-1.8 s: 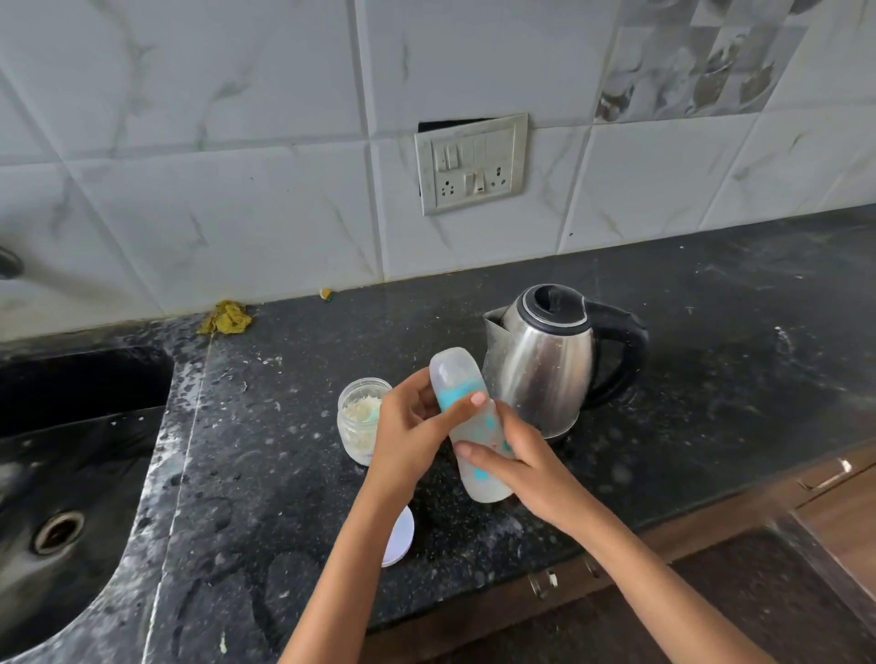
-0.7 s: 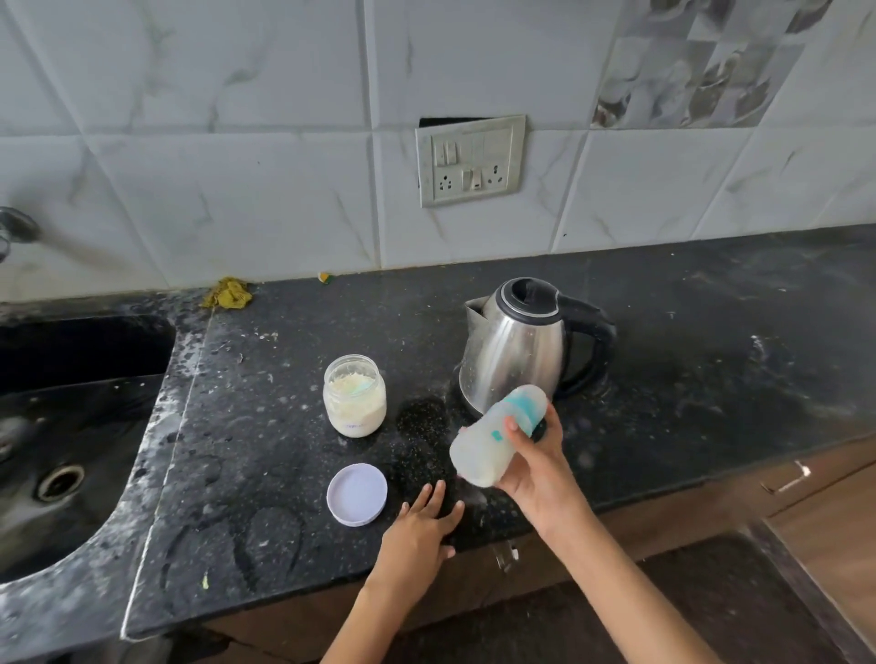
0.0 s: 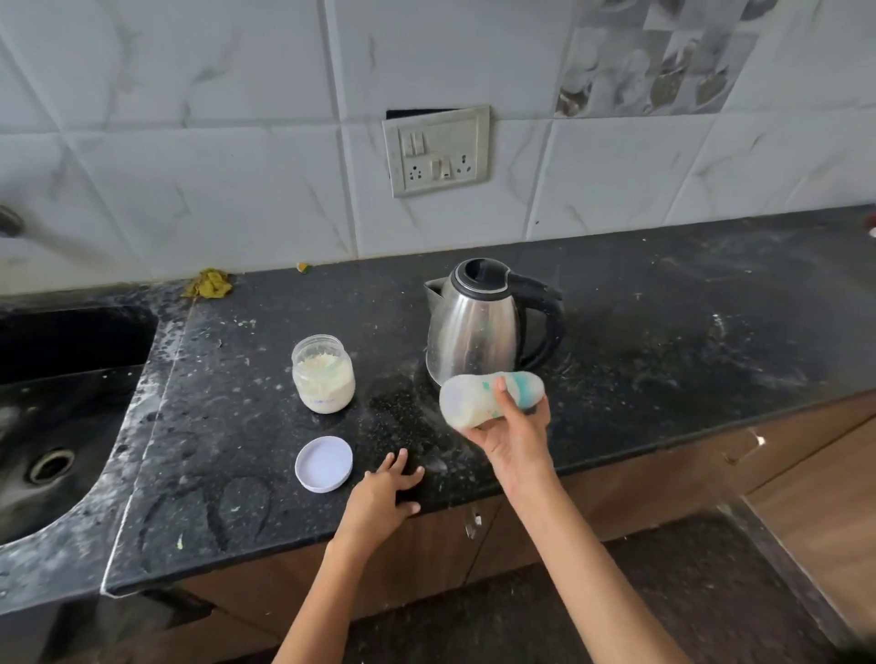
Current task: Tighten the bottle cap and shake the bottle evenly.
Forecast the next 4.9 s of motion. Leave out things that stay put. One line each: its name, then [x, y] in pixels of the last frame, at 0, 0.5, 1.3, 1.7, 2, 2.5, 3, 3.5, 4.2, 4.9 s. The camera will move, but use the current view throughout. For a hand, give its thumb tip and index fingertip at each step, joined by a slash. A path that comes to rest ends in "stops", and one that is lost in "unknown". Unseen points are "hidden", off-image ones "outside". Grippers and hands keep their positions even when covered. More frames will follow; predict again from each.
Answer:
baby bottle with teal collar: [490, 398] [408, 427] [424, 414] [451, 396] [394, 417] [456, 401] [450, 411] [411, 424] [397, 439] [420, 418]
left hand: [415, 500]/[425, 460] [417, 499]/[417, 475] [417, 498]/[421, 464] [416, 497]/[422, 460] [410, 494]/[416, 472] [418, 498]/[423, 457] [417, 497]/[423, 457] [416, 501]/[415, 466] [416, 497]/[404, 457] [417, 500]/[418, 463]
right hand: [487, 386]/[514, 374] [401, 416]/[455, 389] [415, 410]/[476, 374] [442, 390]/[501, 364] [396, 398]/[437, 378] [434, 371]/[449, 382] [436, 412]/[497, 357] [405, 421]/[458, 377] [391, 434]/[438, 385] [422, 405]/[459, 376]

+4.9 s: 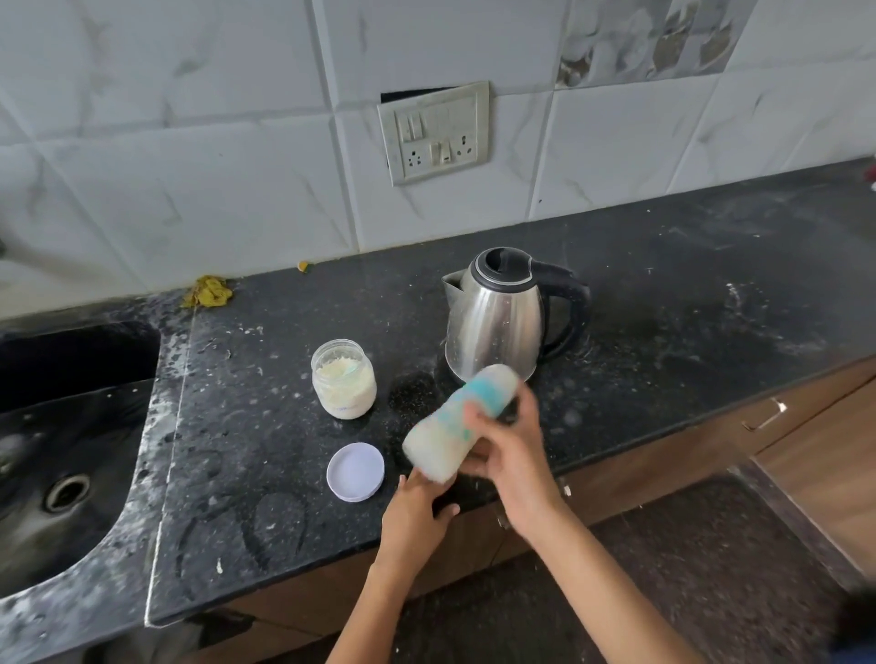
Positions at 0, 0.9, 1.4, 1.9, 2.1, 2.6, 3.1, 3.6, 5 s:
baby bottle with teal collar: [460, 423] [477, 401] [505, 394] [476, 437] [496, 403] [435, 458] [498, 397] [416, 476] [467, 432]
left hand: [455, 501]/[450, 463] [455, 499]/[456, 458] [454, 499]/[455, 457] [453, 497]/[450, 459] [454, 499]/[456, 460] [469, 510]/[460, 470] [455, 498]/[455, 460] [450, 521]/[454, 492] [454, 499]/[447, 461]
right hand: [463, 411]/[494, 375] [492, 388]/[491, 359] [515, 366]/[503, 388] [467, 435]/[507, 365] [492, 393]/[520, 369] [441, 448]/[475, 395] [499, 392]/[536, 366] [417, 466]/[450, 410] [472, 420]/[509, 383]

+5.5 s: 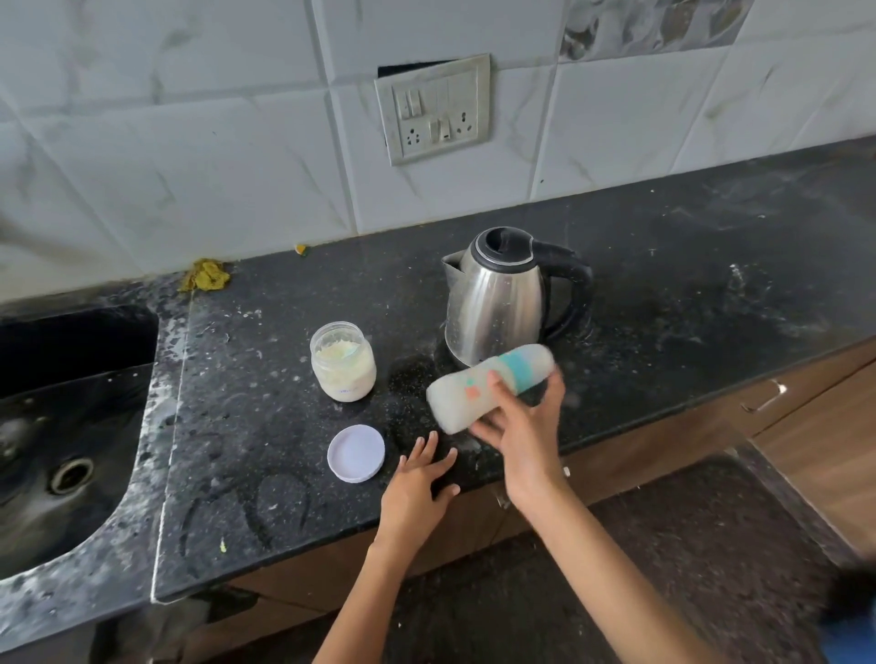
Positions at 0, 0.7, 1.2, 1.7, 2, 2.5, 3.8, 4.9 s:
baby bottle with teal collar: [489, 389] [487, 421] [515, 404] [485, 419] [510, 402] [437, 452] [454, 443] [477, 423]
left hand: [457, 481]/[454, 444] [453, 481]/[446, 439] [455, 478]/[456, 440] [452, 478]/[445, 443] [454, 479]/[454, 441] [442, 494]/[435, 458] [447, 489]/[440, 452] [453, 480]/[450, 443]
right hand: [488, 384]/[532, 357] [472, 413]/[466, 406] [504, 406]/[546, 338] [471, 414]/[522, 381] [498, 388]/[545, 379] [434, 436]/[476, 399] [451, 439]/[478, 388] [469, 420]/[516, 381]

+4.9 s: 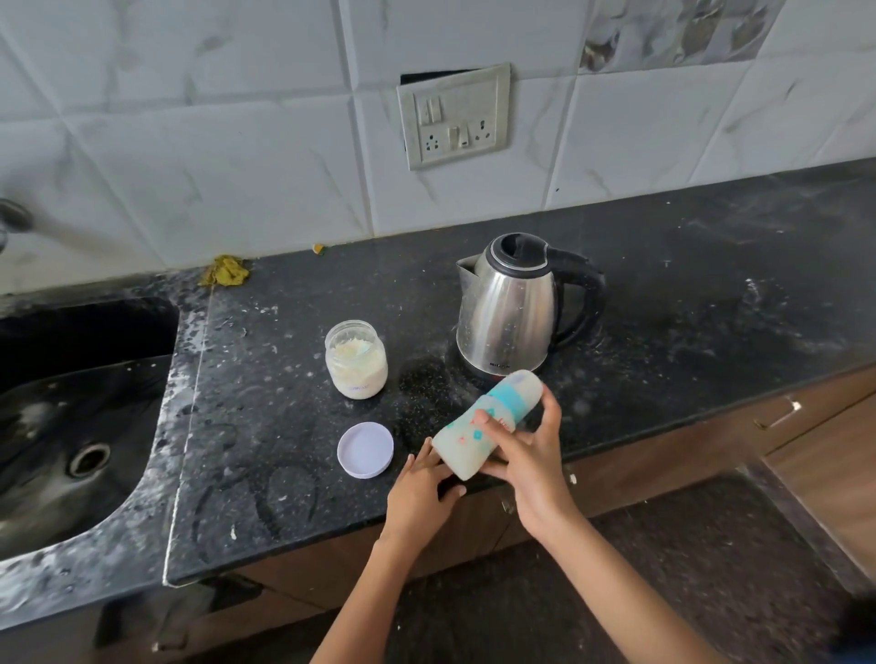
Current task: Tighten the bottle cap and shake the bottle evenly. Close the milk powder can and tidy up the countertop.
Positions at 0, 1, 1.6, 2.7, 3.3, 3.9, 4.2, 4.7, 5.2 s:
baby bottle with teal collar: [486, 424] [445, 369] stops
round lavender jar lid: [365, 449] [365, 449] [367, 447] [359, 336] [344, 358] [346, 336] [341, 355] stops
clear milk powder jar: [356, 360] [356, 360] [356, 360] [341, 359] [335, 370] [337, 365] [335, 376] stops
left hand: [460, 481]/[458, 444] [457, 476]/[462, 441] [390, 463]/[359, 424] [371, 371]/[340, 342] [368, 379]/[334, 349] [367, 379]/[332, 342] [367, 379]/[334, 353] [366, 381]/[333, 346] [368, 382]/[335, 354]
right hand: [478, 420]/[526, 384] [436, 409]/[465, 369] [407, 457]/[398, 438] [347, 363]/[344, 313] [358, 381]/[317, 346] [346, 368]/[321, 322] [348, 378]/[314, 344] [313, 364]/[347, 331] [349, 378]/[317, 353]

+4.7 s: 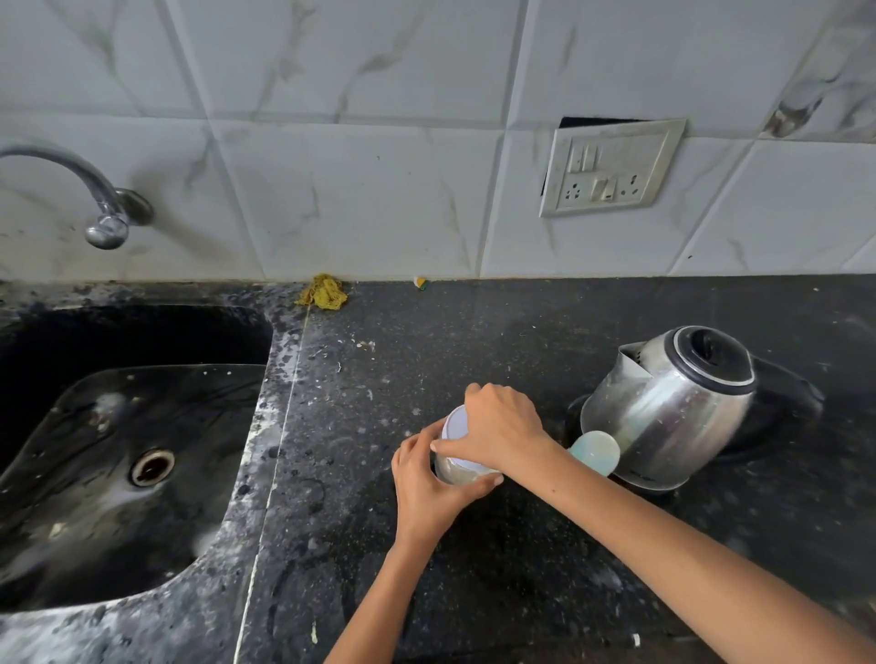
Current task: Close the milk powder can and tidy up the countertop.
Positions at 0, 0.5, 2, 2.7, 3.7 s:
baby bottle with teal collar: [591, 457] [591, 457] [591, 457] [591, 457] [553, 438]
left hand: [498, 478]/[460, 422] [500, 479]/[457, 430] [502, 478]/[458, 421] [503, 478]/[457, 415] [479, 491]/[491, 444]
right hand: [434, 440]/[471, 403] [478, 470]/[440, 428] [447, 454]/[481, 419] [461, 458]/[460, 407] [534, 463]/[555, 437]

